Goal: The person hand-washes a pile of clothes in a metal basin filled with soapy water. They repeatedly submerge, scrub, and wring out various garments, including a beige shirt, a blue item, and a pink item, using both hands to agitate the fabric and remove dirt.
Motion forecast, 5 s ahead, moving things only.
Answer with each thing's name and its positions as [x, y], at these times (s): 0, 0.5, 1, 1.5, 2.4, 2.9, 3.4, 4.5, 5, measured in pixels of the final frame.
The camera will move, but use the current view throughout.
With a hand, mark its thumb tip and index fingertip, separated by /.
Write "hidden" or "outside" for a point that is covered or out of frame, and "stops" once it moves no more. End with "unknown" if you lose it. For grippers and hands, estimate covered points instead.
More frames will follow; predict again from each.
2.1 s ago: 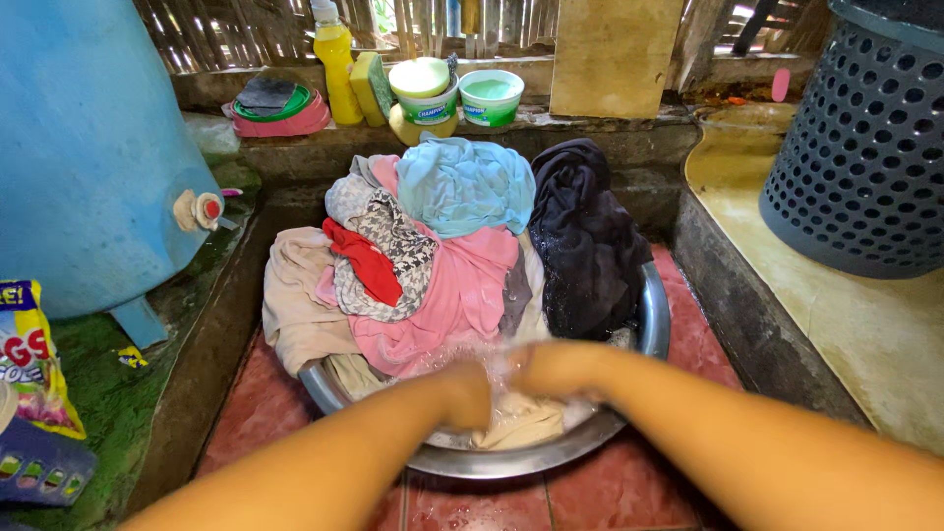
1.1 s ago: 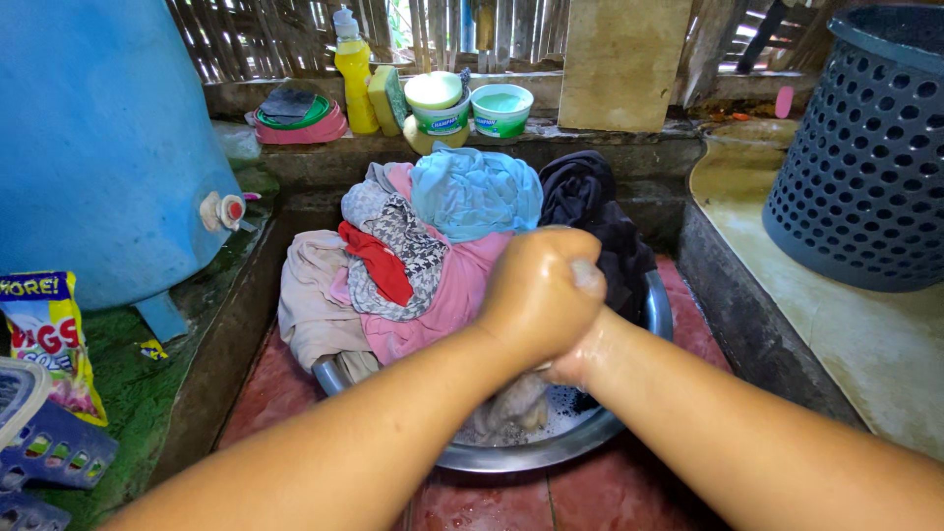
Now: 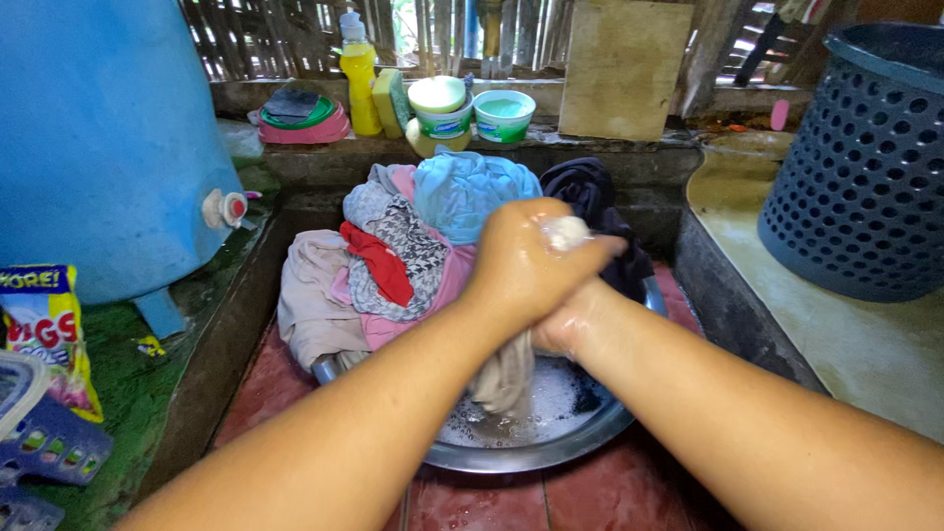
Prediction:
beige garment with grey panel: [506, 369] [505, 339] [519, 268] [556, 265] [510, 332] [521, 330] [501, 311] [474, 359] [473, 326]
left hand: [599, 249]/[568, 251] [538, 237]/[531, 232] [519, 282]/[530, 287] [583, 245]/[565, 227] [492, 214]/[500, 227] [529, 258]/[537, 263] [501, 203]/[489, 217] [507, 230]/[494, 241] [448, 187]/[522, 233]
right hand: [505, 230]/[473, 247] [537, 231]/[483, 258] [615, 110]/[566, 119] [508, 232]/[485, 275] [526, 212]/[487, 241] [533, 211]/[524, 232] [542, 185]/[498, 200] [463, 240]/[443, 259] [472, 208]/[455, 205]

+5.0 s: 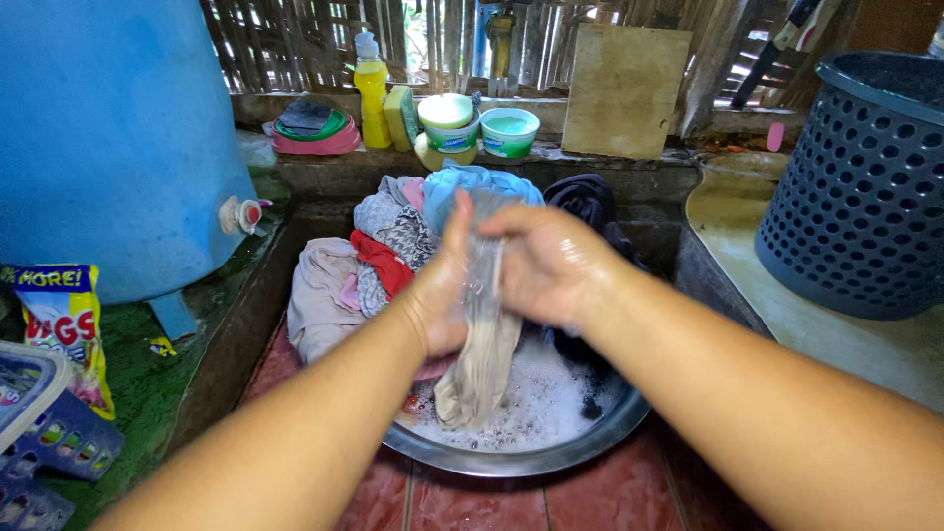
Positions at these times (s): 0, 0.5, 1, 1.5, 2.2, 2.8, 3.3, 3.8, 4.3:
beige garment with grey panel: [482, 332] [461, 273] [514, 276] [505, 375] [517, 404] [513, 386] [479, 308] [497, 282] [536, 268]
left hand: [462, 199]/[531, 245] [409, 204]/[458, 205] [535, 237]/[515, 234] [493, 346]/[474, 318] [494, 412]/[510, 374] [515, 427]/[504, 414] [462, 216]/[528, 245] [482, 177]/[525, 202] [547, 275]/[533, 272]
right hand: [484, 220]/[468, 216] [577, 175]/[539, 185] [503, 248]/[476, 266] [519, 333]/[510, 342] [540, 416]/[528, 402] [529, 402]/[515, 398] [522, 202]/[482, 219] [517, 240]/[500, 239] [505, 269]/[484, 280]

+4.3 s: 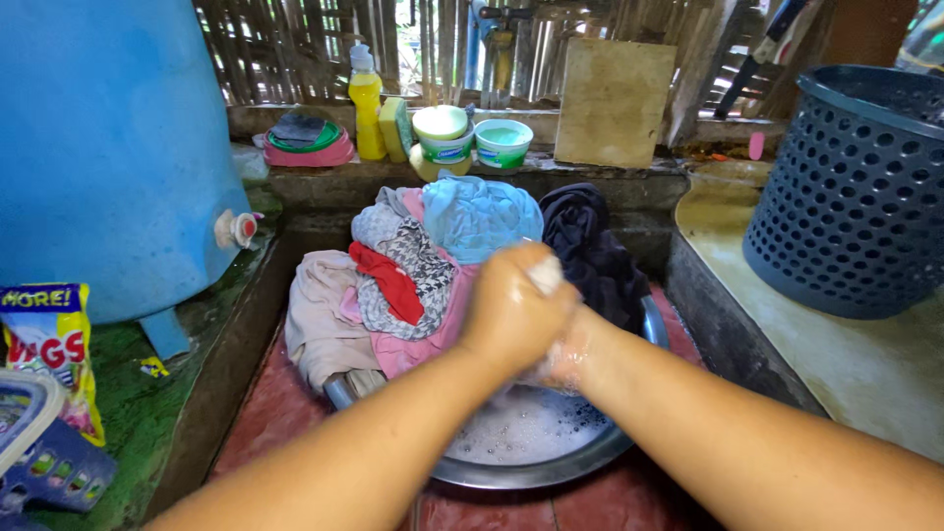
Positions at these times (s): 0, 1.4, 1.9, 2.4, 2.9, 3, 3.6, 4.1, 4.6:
beige garment with grey panel: [544, 277] [498, 373] [506, 371] [515, 357] [515, 349] [507, 411] [526, 427] [528, 426] [506, 352]
left hand: [557, 284]/[543, 281] [527, 256]/[517, 260] [509, 265]/[522, 292] [508, 276]/[517, 287] [502, 228]/[523, 243] [572, 274]/[566, 284] [497, 398]/[494, 383] [485, 417]/[480, 410] [505, 250]/[533, 260]
right hand: [512, 279]/[491, 290] [492, 280]/[463, 300] [522, 271]/[502, 290] [554, 254]/[519, 277] [521, 254]/[491, 272] [531, 258]/[498, 288] [521, 394]/[508, 381] [540, 408]/[529, 380] [516, 255]/[485, 246]

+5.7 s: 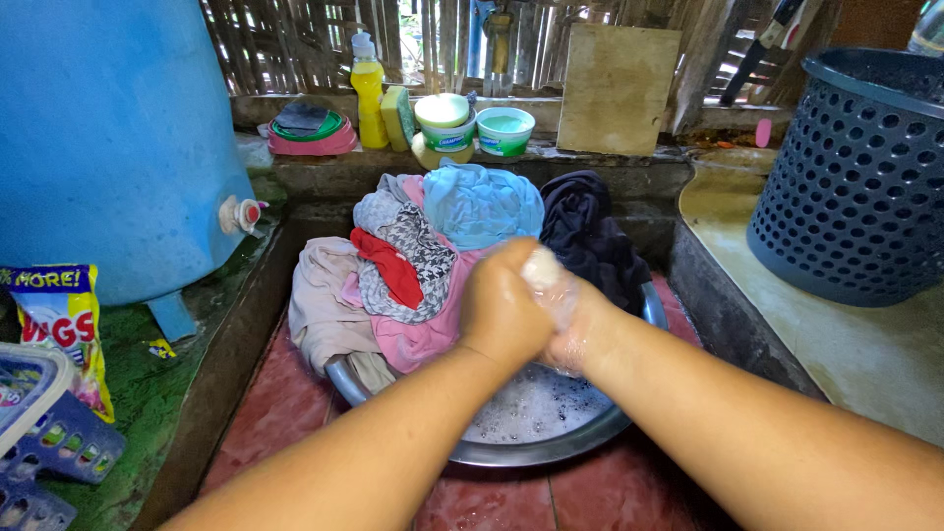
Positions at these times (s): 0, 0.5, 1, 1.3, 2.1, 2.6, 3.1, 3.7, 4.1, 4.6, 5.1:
beige garment with grey panel: [546, 283] [518, 307] [556, 255] [518, 245] [501, 293] [541, 252] [505, 325] [554, 263] [563, 278] [501, 317] [487, 375]
left hand: [559, 285]/[544, 267] [513, 255]/[511, 296] [609, 271]/[564, 268] [537, 246]/[526, 246] [488, 234]/[509, 269] [565, 256]/[551, 240] [498, 225]/[530, 256] [583, 260]/[556, 261] [570, 272]/[560, 270] [495, 217]/[507, 237] [572, 241]/[555, 259]
right hand: [509, 264]/[491, 272] [549, 204]/[547, 193] [508, 252]/[505, 260] [501, 258]/[491, 265] [594, 176]/[576, 178] [514, 244]/[488, 257] [537, 217]/[517, 227] [517, 251]/[496, 256] [515, 254]/[483, 271] [528, 201]/[499, 240] [495, 244]/[460, 251]

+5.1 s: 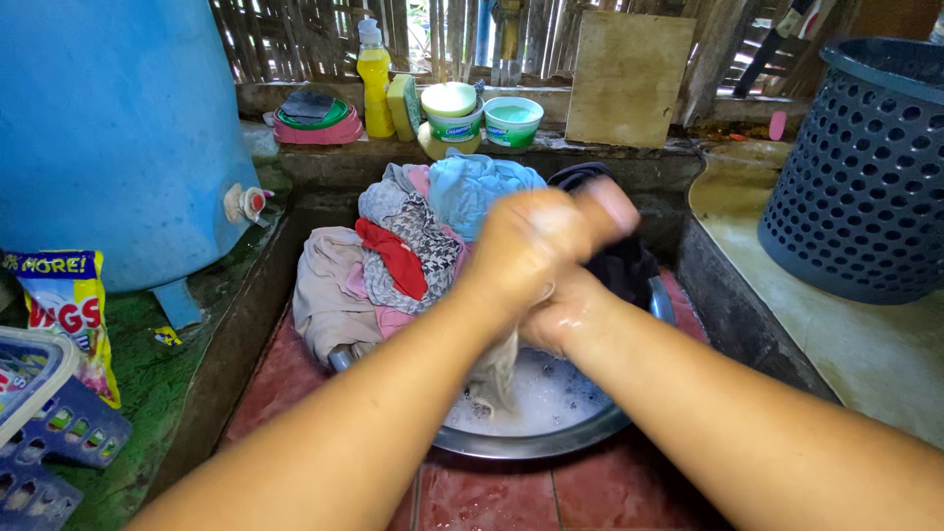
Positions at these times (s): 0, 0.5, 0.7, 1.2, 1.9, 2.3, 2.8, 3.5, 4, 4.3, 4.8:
beige garment with grey panel: [496, 366] [506, 358] [498, 359] [524, 410] [501, 345] [522, 290] [532, 298] [509, 293] [551, 279] [549, 284] [506, 314]
left hand: [586, 230]/[568, 248] [544, 243]/[533, 251] [487, 274]/[477, 275] [479, 429]/[483, 418] [498, 226]/[506, 214] [513, 288]/[526, 309] [565, 249]/[538, 244] [503, 242]/[527, 262] [569, 232]/[553, 227] [557, 245]/[548, 241] [489, 214]/[521, 234]
right hand: [506, 233]/[470, 239] [485, 254]/[462, 276] [514, 271]/[479, 297] [526, 384]/[520, 372] [510, 227]/[476, 261] [608, 132]/[577, 160] [499, 252]/[483, 265] [544, 177]/[525, 169] [513, 213]/[487, 234] [500, 245]/[481, 264] [523, 212]/[501, 220]

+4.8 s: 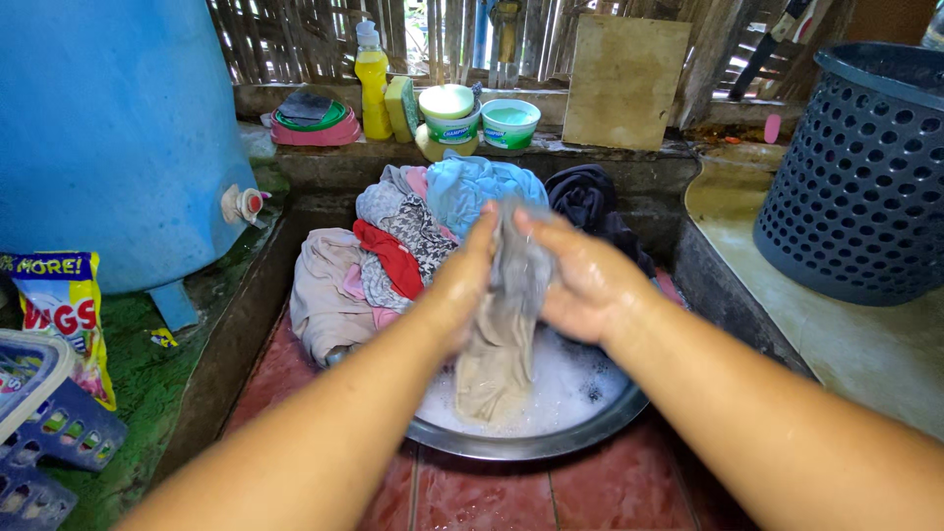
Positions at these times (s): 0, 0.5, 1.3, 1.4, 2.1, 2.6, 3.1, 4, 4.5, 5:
beige garment with grey panel: [504, 317] [506, 283] [536, 284] [514, 297] [527, 277] [507, 350] [505, 349] [503, 384] [512, 287] [547, 288]
left hand: [488, 217]/[520, 237] [492, 188]/[517, 185] [544, 238]/[527, 223] [514, 242]/[492, 231] [473, 170]/[499, 187] [578, 222]/[549, 236] [493, 239]/[467, 263] [504, 341]/[495, 348] [487, 242]/[510, 258] [588, 253]/[573, 245]
right hand: [522, 215]/[499, 223] [534, 227]/[502, 231] [511, 240]/[485, 258] [521, 225]/[484, 254] [632, 164]/[559, 199] [495, 222]/[473, 249] [532, 259]/[504, 276] [514, 365]/[496, 343] [557, 151]/[515, 178] [519, 245]/[477, 279]

